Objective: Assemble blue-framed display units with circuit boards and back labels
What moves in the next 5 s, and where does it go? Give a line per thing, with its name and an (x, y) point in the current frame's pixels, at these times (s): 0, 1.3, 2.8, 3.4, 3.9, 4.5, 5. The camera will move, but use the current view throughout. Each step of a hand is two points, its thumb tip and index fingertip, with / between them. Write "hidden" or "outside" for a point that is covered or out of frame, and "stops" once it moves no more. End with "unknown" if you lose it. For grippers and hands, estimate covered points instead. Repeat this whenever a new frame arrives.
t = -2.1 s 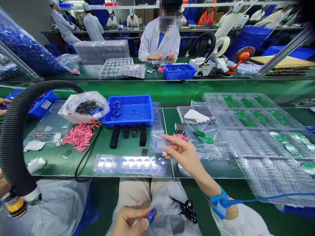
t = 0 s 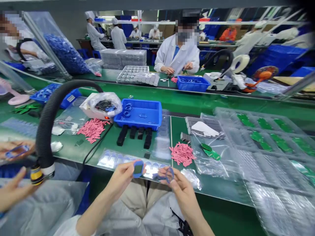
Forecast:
blue-framed LCD display unit: (138, 169) (43, 216) (149, 171) (158, 166) (159, 170) (103, 196) (71, 194)
clear screen cover with blue border: (165, 174) (61, 187) (174, 176) (189, 173) (190, 179) (185, 181) (173, 183)
left hand: (135, 164)/(140, 162) (45, 210)/(47, 207) (144, 164)/(153, 165) (152, 162)/(158, 158) (151, 167)/(159, 161) (103, 185)/(104, 189) (72, 187)/(77, 183)
right hand: (171, 181)/(166, 168) (60, 181)/(56, 185) (180, 174)/(168, 172) (189, 177)/(184, 166) (190, 186)/(186, 170) (181, 185)/(180, 174) (171, 189)/(169, 176)

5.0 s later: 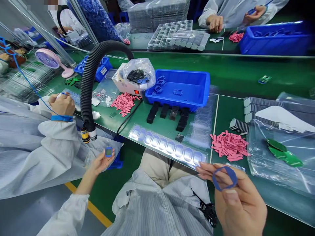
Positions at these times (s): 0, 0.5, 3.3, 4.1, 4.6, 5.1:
blue-framed LCD display unit: (109, 152) (199, 163) hidden (205, 147) (221, 157) (229, 166)
clear screen cover with blue border: (224, 178) (240, 234) hidden (216, 175) (233, 197) (234, 202)
white wiping cloth: (284, 119) (284, 119) (284, 119) (312, 116) (282, 141) (235, 181)
left hand: (109, 147)/(112, 145) (188, 155)/(205, 156) unknown
right hand: (220, 185)/(217, 168) outside/(230, 207) (252, 134)/(234, 135) outside unknown

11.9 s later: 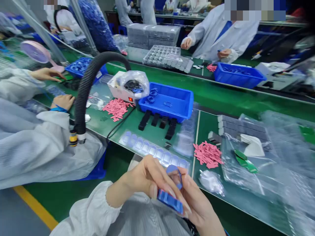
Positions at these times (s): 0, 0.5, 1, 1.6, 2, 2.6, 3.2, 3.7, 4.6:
blue-framed LCD display unit: (170, 201) (43, 201) (88, 152) (79, 177) (141, 158) (172, 158) (178, 164) (195, 158) (193, 171)
clear screen cover with blue border: (174, 177) (86, 157) (103, 158) (134, 159) (168, 161) (199, 173) (183, 170) hidden hidden
left hand: (149, 168)/(146, 176) (36, 199)/(43, 193) (85, 151)/(89, 148) (73, 175)/(79, 170) (136, 152)/(143, 152) (166, 153)/(176, 153) (174, 170)/(178, 161) (194, 168)/(199, 155) (196, 173)/(195, 173)
right hand: (181, 173)/(169, 176) (85, 152)/(80, 156) (95, 152)/(91, 153) (94, 164)/(92, 168) (175, 160)/(162, 155) (191, 181)/(203, 164) (181, 175)/(193, 160) (189, 165)/(206, 155) (199, 174)/(195, 172)

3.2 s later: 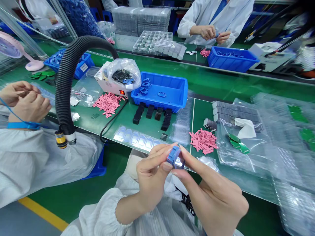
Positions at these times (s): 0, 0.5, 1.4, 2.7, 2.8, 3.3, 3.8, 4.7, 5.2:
blue-framed LCD display unit: (174, 156) (190, 148) (190, 161) (188, 162) (188, 161) (191, 162) (191, 155) (193, 165) (193, 161)
left hand: (169, 162)/(174, 152) (191, 158)/(195, 144) (193, 162)/(192, 162) (184, 164)/(181, 163) (186, 163)/(181, 163) (186, 160)/(181, 163) (187, 154)/(188, 156) (190, 165)/(193, 161) (193, 172)/(194, 144)
right hand: (178, 166)/(188, 150) (186, 155)/(203, 144) (196, 163)/(192, 161) (196, 162)/(193, 164) (194, 162)/(191, 163) (198, 165)/(194, 166) (187, 158)/(194, 153) (201, 167)/(198, 163) (196, 162)/(195, 154)

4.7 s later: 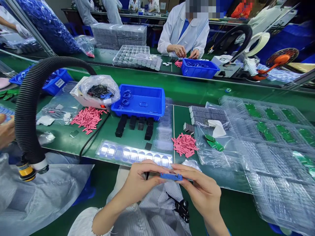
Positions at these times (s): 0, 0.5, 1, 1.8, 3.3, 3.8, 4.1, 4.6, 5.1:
blue-framed LCD display unit: (171, 176) (171, 172) (174, 191) (165, 181) (165, 171) (166, 170) (168, 169) (177, 175) (176, 175)
green circuit board: (210, 138) (210, 138) (210, 138) (215, 136) (167, 172) (167, 171) (170, 173) (177, 177) (176, 177)
left hand: (168, 178)/(170, 173) (172, 184)/(168, 156) (171, 178)/(182, 179) (162, 176)/(169, 173) (167, 177)/(165, 162) (168, 176)/(164, 165) (167, 168)/(168, 163) (170, 177)/(178, 169) (175, 186)/(175, 167)
right hand: (179, 177)/(175, 174) (175, 172)/(173, 163) (176, 178)/(169, 172) (217, 136)/(214, 136) (175, 180)/(171, 164) (177, 178)/(171, 166) (177, 183)/(176, 167) (180, 178)/(177, 174) (182, 178)/(179, 169)

